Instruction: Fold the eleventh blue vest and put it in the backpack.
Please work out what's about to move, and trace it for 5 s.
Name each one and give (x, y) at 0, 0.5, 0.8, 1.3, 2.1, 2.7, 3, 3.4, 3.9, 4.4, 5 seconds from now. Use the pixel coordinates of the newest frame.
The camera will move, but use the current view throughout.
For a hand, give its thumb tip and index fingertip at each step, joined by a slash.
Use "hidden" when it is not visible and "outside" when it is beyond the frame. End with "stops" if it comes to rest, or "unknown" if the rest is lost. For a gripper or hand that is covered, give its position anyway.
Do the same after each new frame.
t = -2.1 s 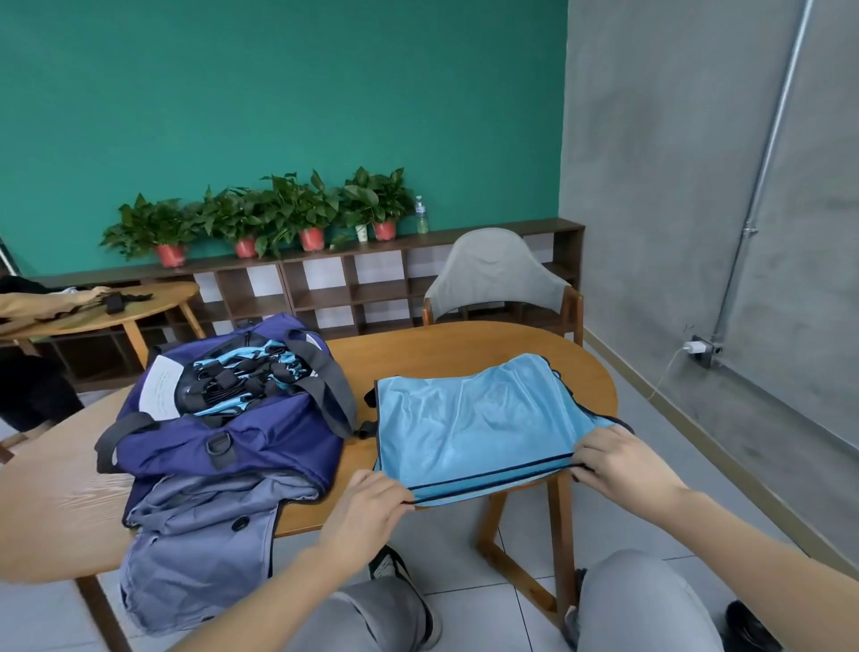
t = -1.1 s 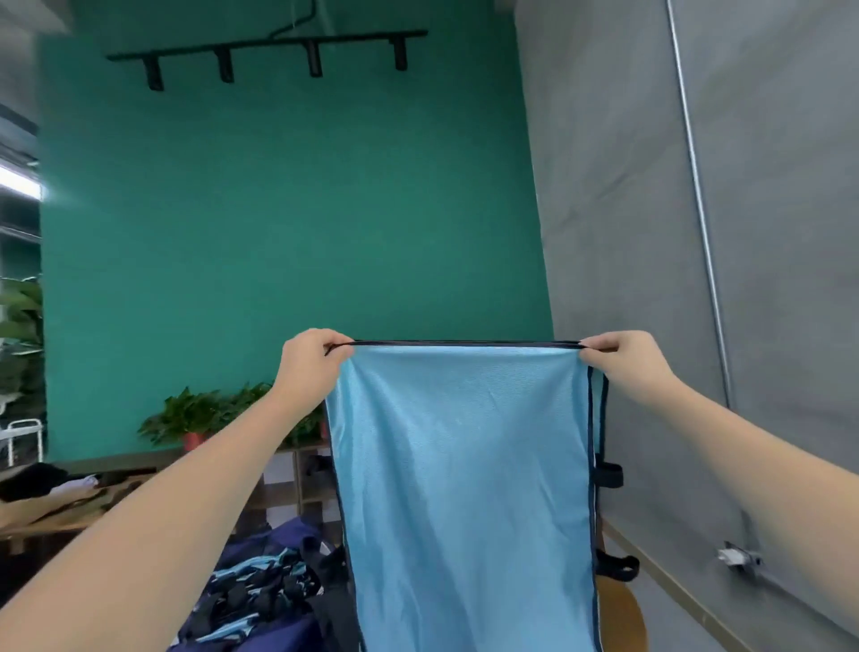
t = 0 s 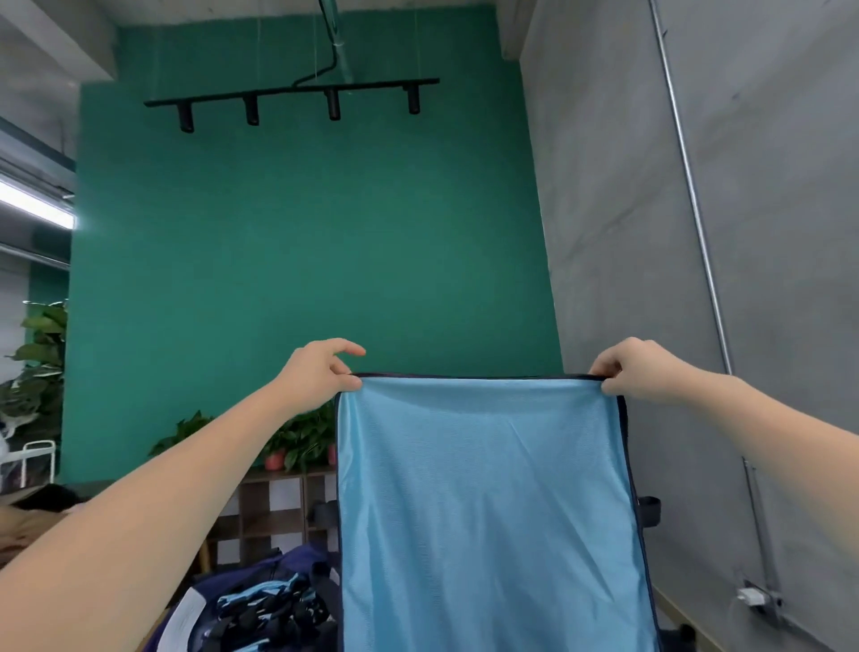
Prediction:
light blue vest with black trim: (490, 531) (493, 581) (496, 620) (490, 621) (458, 461) outside outside outside outside outside outside
left hand: (360, 382)/(364, 361) (382, 431)/(370, 428) (391, 482)/(390, 479) (397, 507)/(396, 508) (377, 429)/(377, 429) outside (418, 646)/(422, 649) (412, 579)/(419, 571) outside outside/(452, 633) (427, 627)/(423, 629)
right hand: (613, 389)/(597, 390) (579, 440)/(597, 428) (567, 478)/(564, 472) (534, 500)/(539, 501) (529, 424)/(531, 423) outside (612, 651)/outside (571, 570)/(568, 569) outside/(544, 646) outside/(562, 641) (573, 615)/(572, 609)

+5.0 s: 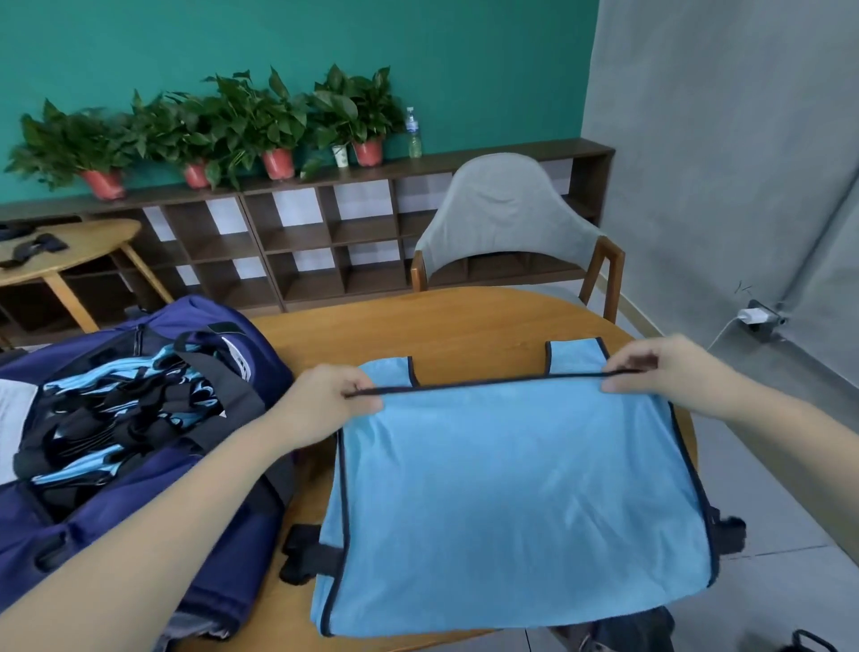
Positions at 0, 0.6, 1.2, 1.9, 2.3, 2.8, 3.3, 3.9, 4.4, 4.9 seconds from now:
light blue vest with black trim: (513, 495) (509, 475) (511, 446) (500, 434) (500, 446) (483, 438) (477, 436) (493, 475) (482, 479) (485, 493)
left hand: (382, 404)/(376, 408) (363, 388)/(366, 390) (394, 374)/(382, 348) (442, 440)/(408, 402) (409, 390)/(410, 358) (434, 380)/(418, 349) (467, 463)/(445, 418) (465, 569)/(464, 525) (463, 567)/(472, 518) (424, 551)/(435, 545)
right hand: (603, 389)/(602, 381) (589, 377)/(592, 371) (569, 349)/(586, 327) (529, 427)/(543, 382) (514, 401)/(559, 404) (483, 431)/(517, 418) (501, 448)/(523, 409) (500, 626)/(507, 590) (502, 620)/(505, 621) (533, 618)/(543, 634)

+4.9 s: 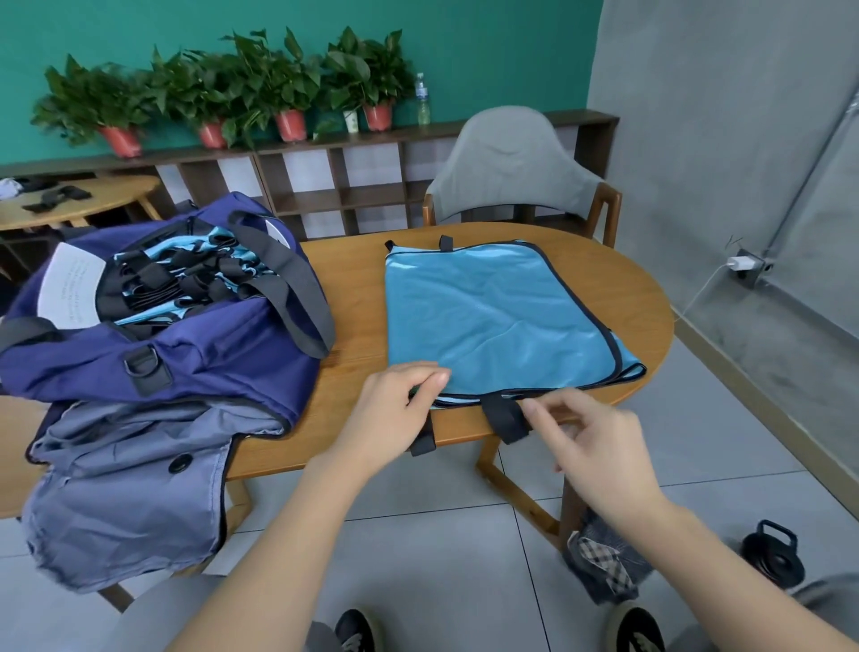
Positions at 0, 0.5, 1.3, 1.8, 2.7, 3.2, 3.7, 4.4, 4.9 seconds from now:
light blue vest with black trim: (493, 323) (502, 334) (537, 343) (505, 358) (503, 364) (500, 357) (503, 359) (503, 362) (485, 343)
left hand: (441, 375)/(449, 378) (438, 443)/(426, 408) (408, 350)/(409, 326) (398, 328)/(401, 328) (396, 319)/(383, 311) (433, 337)/(414, 277) (430, 302)/(408, 267) (455, 332)/(442, 302) (472, 333)/(458, 316)
right hand: (529, 403)/(537, 417) (582, 425)/(579, 391) (631, 311)/(631, 293) (559, 315)/(565, 304) (546, 312)/(564, 288) (471, 326)/(474, 323) (465, 336)/(468, 319) (453, 317)/(448, 294) (495, 292)/(522, 270)

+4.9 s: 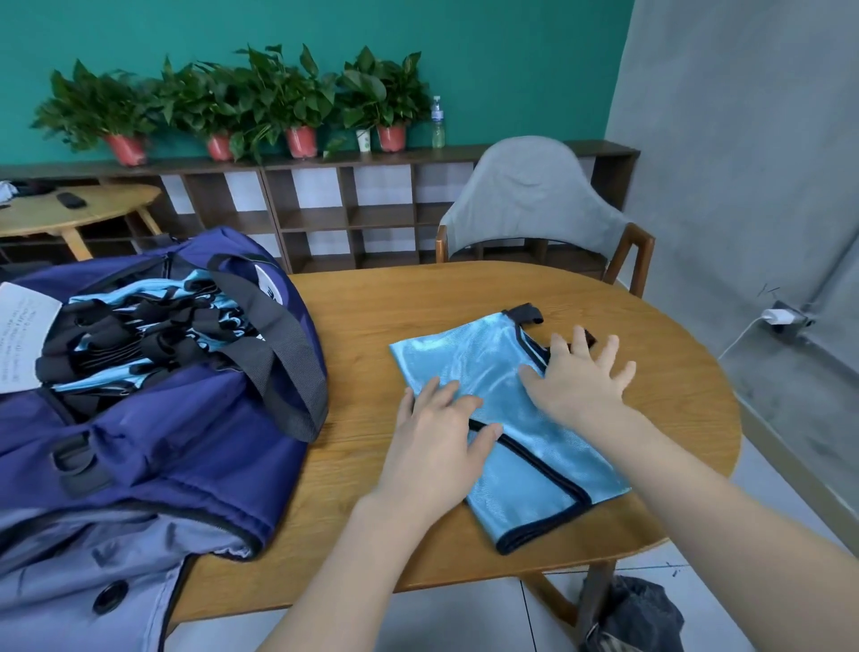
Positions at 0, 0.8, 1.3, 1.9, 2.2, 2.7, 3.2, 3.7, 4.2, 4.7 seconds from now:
light blue vest with black trim: (510, 423) (522, 427) (530, 471) (541, 419) (516, 396) (515, 414) (506, 412) (505, 427) (503, 423) (509, 418)
left hand: (499, 420)/(479, 390) (496, 499)/(493, 450) (482, 581)/(487, 565) (442, 392)/(452, 381) (432, 337)/(437, 323) (422, 372)/(440, 337) (487, 414)/(491, 393) (507, 478)/(493, 488) (489, 512)/(481, 470) (472, 423)/(467, 423)
right hand: (523, 359)/(553, 331) (578, 478)/(562, 450) (634, 564)/(609, 530) (627, 387)/(620, 371) (560, 333)/(559, 339) (538, 362)/(541, 366) (519, 401)/(520, 398) (533, 423)/(522, 398) (505, 492)/(503, 491) (560, 451)/(561, 446)

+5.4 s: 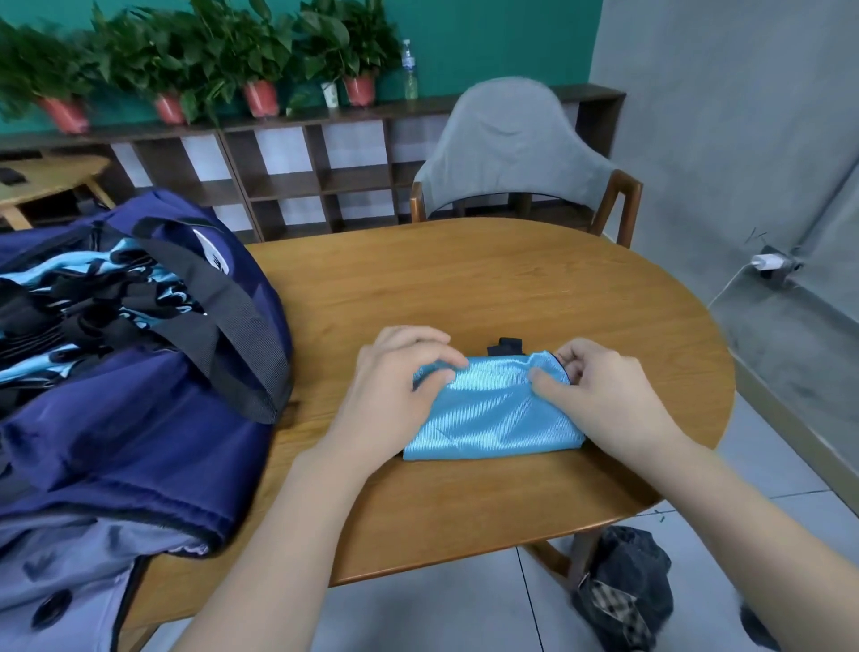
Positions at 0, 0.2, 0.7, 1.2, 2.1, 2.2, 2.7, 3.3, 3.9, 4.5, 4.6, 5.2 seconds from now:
light blue vest with black trim: (493, 406) (491, 401) (471, 409) (478, 411) (431, 415) (420, 420) (174, 525) outside (15, 266) (1, 240) (0, 237) outside
purple backpack with gray flap: (127, 403) (127, 403) (127, 403) (127, 403) (127, 403) (127, 403) (127, 403) (127, 403) (127, 403) (127, 403) (114, 392) (76, 374)
left hand: (452, 372)/(466, 365) (461, 385)/(469, 387) (484, 404)/(465, 410) (452, 390)/(451, 354) (397, 407)/(408, 372) (398, 431)/(398, 372) (172, 509)/(165, 473) outside (52, 289)/(78, 291) (6, 262)/(41, 248) (2, 258)/(31, 242) (26, 252)/(26, 244)
right hand: (528, 370)/(549, 378) (535, 356)/(560, 352) (495, 399)/(527, 382) (514, 409)/(501, 382) (495, 388)/(496, 367) (492, 387)/(511, 364) (350, 430)/(318, 435) outside (111, 269)/(132, 279) (66, 252)/(198, 290) (58, 242)/(212, 279) outside/(136, 158)

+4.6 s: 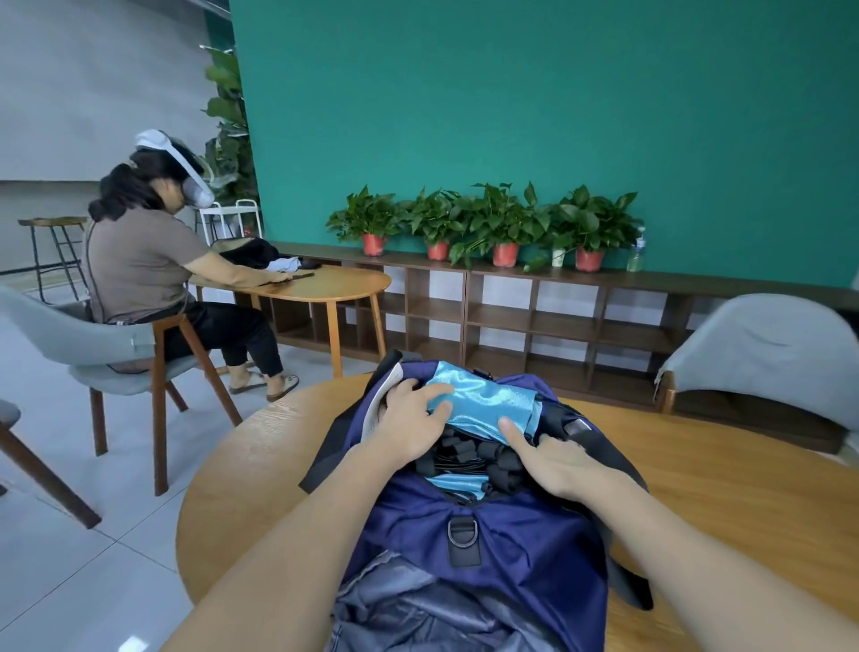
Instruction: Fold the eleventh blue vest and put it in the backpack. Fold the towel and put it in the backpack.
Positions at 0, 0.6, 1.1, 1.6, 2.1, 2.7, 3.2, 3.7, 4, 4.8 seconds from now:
light blue vest with black trim: (486, 406) (477, 403) (524, 430) (524, 430) (524, 430) hidden hidden hidden hidden hidden
purple backpack with gray flap: (476, 518) (477, 503) (509, 445) (531, 494) (533, 541) (548, 470) (564, 425) (590, 567) (610, 617) (680, 648)
left hand: (445, 400)/(450, 387) (464, 403)/(443, 385) (475, 344)/(438, 283) (504, 416)/(466, 354) (509, 461)/(485, 416) (524, 352)/(455, 366) (502, 252)/(460, 277) (571, 468)/(513, 483) (649, 558)/(618, 563) outside
right hand: (504, 412)/(540, 441) (504, 361)/(548, 360) (570, 283)/(599, 302) (582, 355)/(608, 378) (561, 439)/(596, 470) (584, 375)/(662, 378) (609, 258)/(669, 283) (647, 473)/(708, 489) (779, 568)/(767, 520) outside

